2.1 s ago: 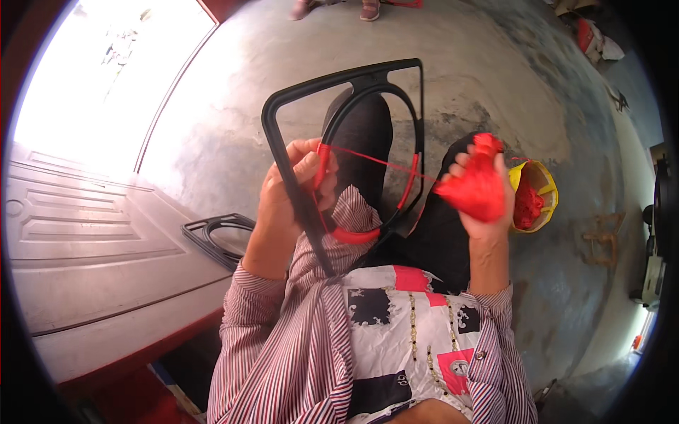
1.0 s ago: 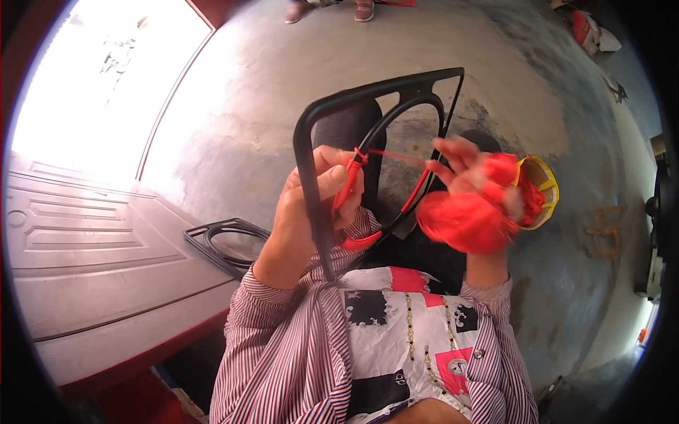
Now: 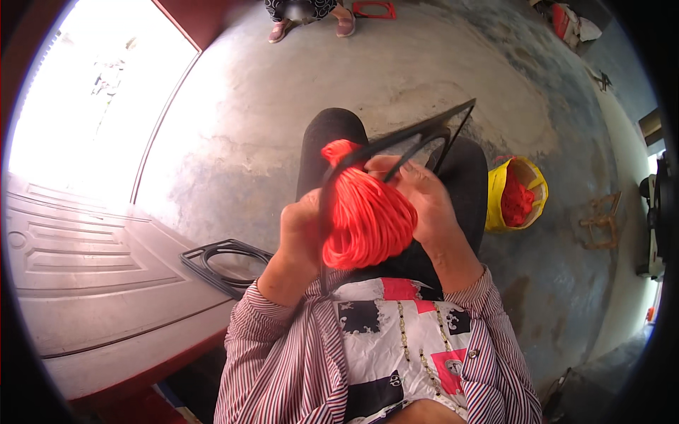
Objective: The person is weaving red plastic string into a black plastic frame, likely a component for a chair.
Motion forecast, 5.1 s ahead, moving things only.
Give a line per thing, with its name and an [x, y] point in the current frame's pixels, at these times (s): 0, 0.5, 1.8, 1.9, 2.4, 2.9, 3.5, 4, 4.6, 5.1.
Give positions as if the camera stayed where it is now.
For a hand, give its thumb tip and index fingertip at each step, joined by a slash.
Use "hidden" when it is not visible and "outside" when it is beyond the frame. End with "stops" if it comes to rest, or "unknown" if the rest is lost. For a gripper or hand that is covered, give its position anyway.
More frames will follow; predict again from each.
black plastic frame with oval ring: [387, 175] [373, 184] [404, 191] [405, 210] [352, 181] [343, 180] [392, 178] [359, 182] [317, 180] [379, 177]
bundle of red plastic string: [363, 210] [415, 196] [375, 219] [389, 218] [495, 236] [461, 196] [357, 221] [440, 203] [521, 255] [367, 202]
left hand: [331, 190]/[351, 177] [305, 183]/[353, 183] [338, 188]/[369, 177] [342, 177]/[378, 175] [317, 178]/[324, 157] [304, 178]/[311, 161] [323, 191]/[358, 179] [281, 175]/[334, 174] [279, 183]/[282, 157] [327, 177]/[353, 179]
right hand: [410, 167]/[381, 161] [453, 183]/[428, 164] [397, 169]/[371, 171] [404, 176]/[370, 168] [554, 222]/[508, 216] [478, 167]/[453, 164] [398, 165]/[378, 163] [454, 181]/[431, 155] [558, 228]/[528, 226] [368, 203]/[364, 161]

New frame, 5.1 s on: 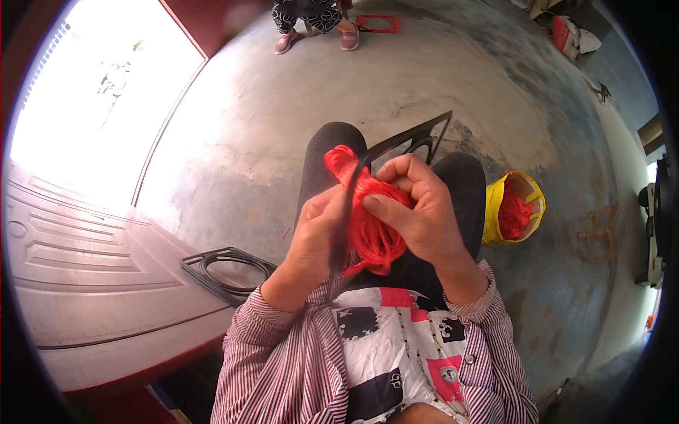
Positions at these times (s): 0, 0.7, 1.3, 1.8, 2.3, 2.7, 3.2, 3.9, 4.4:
black plastic frame with oval ring: [382, 191] [367, 194] [343, 190] [376, 186] [363, 194] [361, 196] [350, 194] [352, 194] [355, 187]
bundle of red plastic string: [369, 214] [420, 212] [455, 203] [347, 205] [334, 190] [326, 195] [319, 194] [321, 188] [318, 172]
left hand: [332, 188]/[357, 192] [306, 195]/[343, 197] [306, 192]/[314, 178] [316, 188]/[340, 181] [307, 175]/[328, 172] [296, 178]/[319, 179] [288, 180]/[310, 181] [296, 176]/[321, 176] [294, 175]/[317, 169]
right hand: [370, 215]/[368, 175] [439, 193]/[418, 176] [484, 178]/[451, 170] [382, 205]/[384, 139] [432, 117]/[483, 65] [431, 82]/[458, 39] [416, 66]/[409, 38] [375, 81]/[378, 47] [325, 160]/[318, 119]

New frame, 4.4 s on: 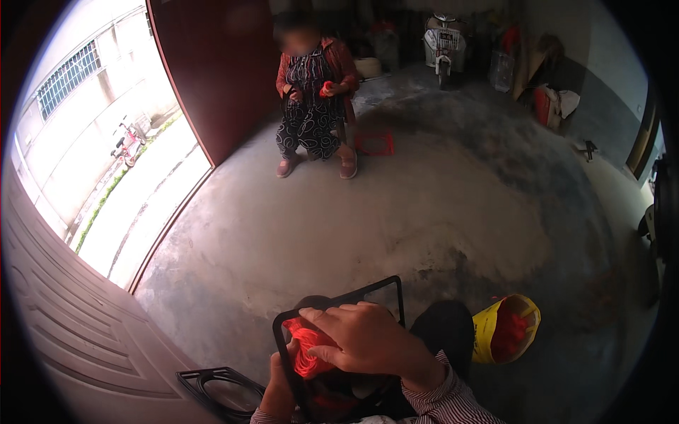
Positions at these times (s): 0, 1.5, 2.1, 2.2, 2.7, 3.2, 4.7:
black plastic frame with oval ring: [345, 350] [344, 356] [341, 352] [337, 352] [354, 360] [335, 366] [381, 374]
bundle of red plastic string: [310, 346] [308, 348] [309, 347] [306, 350] [324, 366] [386, 362] [367, 373]
left hand: [288, 341]/[309, 331] [287, 342]/[309, 330] [285, 338]/[301, 339] [282, 342]/[302, 343] [289, 356]/[310, 348] [273, 358]/[307, 357] [331, 384]/[357, 377]
right hand: [314, 348]/[308, 310] [303, 345]/[304, 282] [318, 337]/[321, 333] [337, 349]/[339, 352] [322, 339]/[302, 339] [412, 331]/[381, 324] [388, 329]/[355, 330]

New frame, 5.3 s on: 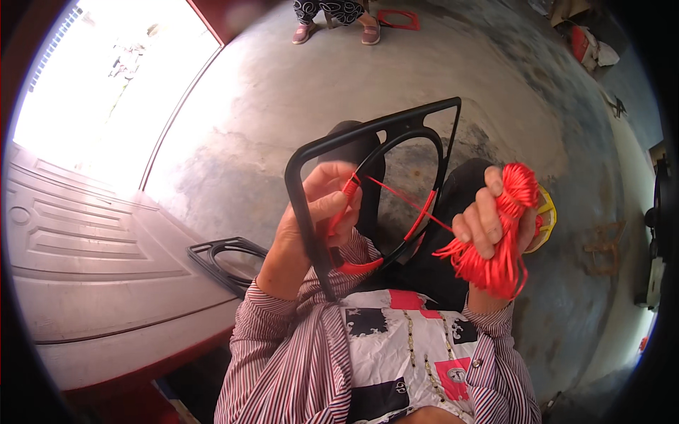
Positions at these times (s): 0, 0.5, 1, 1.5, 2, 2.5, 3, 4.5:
black plastic frame with oval ring: [377, 193] [372, 190] [414, 192] [399, 198] [376, 195] [395, 194] [414, 200] [386, 203]
bundle of red plastic string: [499, 233] [397, 216] [389, 226] [432, 211] [447, 211] [377, 213] [397, 168] [481, 194]
left hand: [342, 189]/[347, 171] [310, 178]/[348, 181] [347, 196]/[382, 192] [325, 175]/[379, 186] [337, 181]/[346, 169] [358, 187]/[383, 185] [354, 189]/[402, 187] [350, 187]/[361, 179]
right hand: [537, 203]/[506, 192] [415, 216]/[400, 167] [430, 179]/[385, 172] [474, 184]/[451, 178] [479, 166]/[453, 171] [397, 190]/[389, 169] [431, 171]/[411, 160] [515, 164]/[494, 157]

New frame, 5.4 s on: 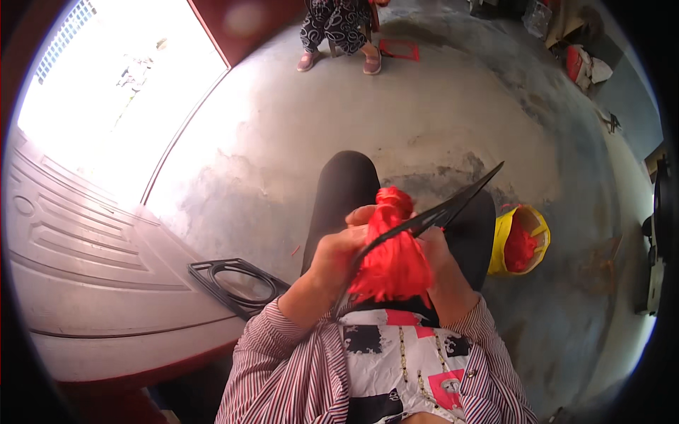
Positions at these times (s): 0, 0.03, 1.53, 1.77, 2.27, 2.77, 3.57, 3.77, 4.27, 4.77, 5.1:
black plastic frame with oval ring: [408, 228] [411, 233] [401, 217] [418, 221] [372, 217] [363, 208] [414, 209] [402, 218] [376, 217] [361, 217] [389, 215]
bundle of red plastic string: [393, 249] [396, 249] [370, 242] [395, 225] [471, 245] [434, 208] [383, 234] [383, 187] [425, 254] [439, 218] [379, 224]
left hand: [349, 222]/[371, 217] [352, 217]/[375, 214] [352, 226]/[367, 213] [347, 207]/[383, 216] [341, 207]/[352, 195] [328, 199]/[342, 195] [340, 207]/[376, 196] [343, 202]/[374, 208] [349, 208]/[355, 183] [310, 197]/[338, 195] [366, 211]/[379, 210]
right hand: [406, 218]/[380, 220] [406, 210]/[381, 210] [422, 200]/[397, 202] [423, 185]/[396, 185] [508, 207]/[467, 214] [460, 193]/[435, 173] [407, 189]/[375, 190] [427, 194]/[404, 188] [459, 247]/[414, 217] [456, 220]/[441, 184] [378, 212]/[384, 190]

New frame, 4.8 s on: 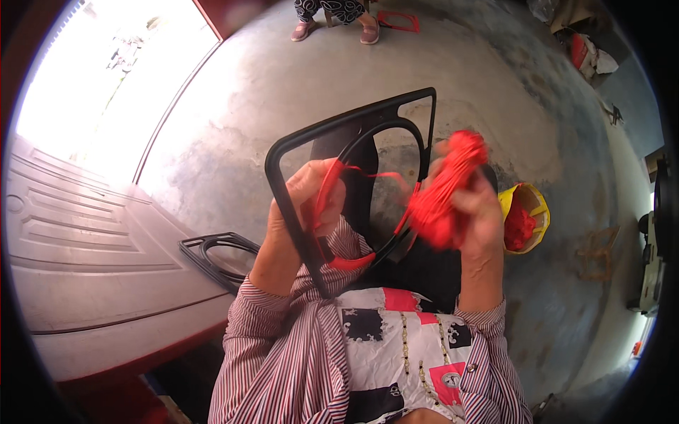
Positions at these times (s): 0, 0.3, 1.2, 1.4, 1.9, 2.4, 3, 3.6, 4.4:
black plastic frame with oval ring: [361, 189] [392, 187] [367, 190] [352, 187] [367, 187] [419, 199] [364, 189] [381, 186] [386, 194]
bundle of red plastic string: [446, 193] [381, 196] [506, 230] [511, 264] [411, 229] [388, 227] [497, 249] [381, 219] [427, 213]
left hand: [305, 166]/[336, 164] [367, 182]/[381, 181] [305, 165]/[336, 163] [306, 174]/[319, 157] [302, 166]/[346, 168] [350, 200]/[382, 193] [329, 186]/[341, 160] [338, 175]/[365, 169] [323, 174]/[375, 177]
right hand: [464, 196]/[448, 157] [380, 183]/[388, 160] [558, 202]/[530, 197] [561, 235]/[530, 241] [427, 225]/[407, 183] [422, 186]/[383, 183] [541, 239]/[506, 229] [398, 200]/[396, 161] [466, 190]/[437, 176]

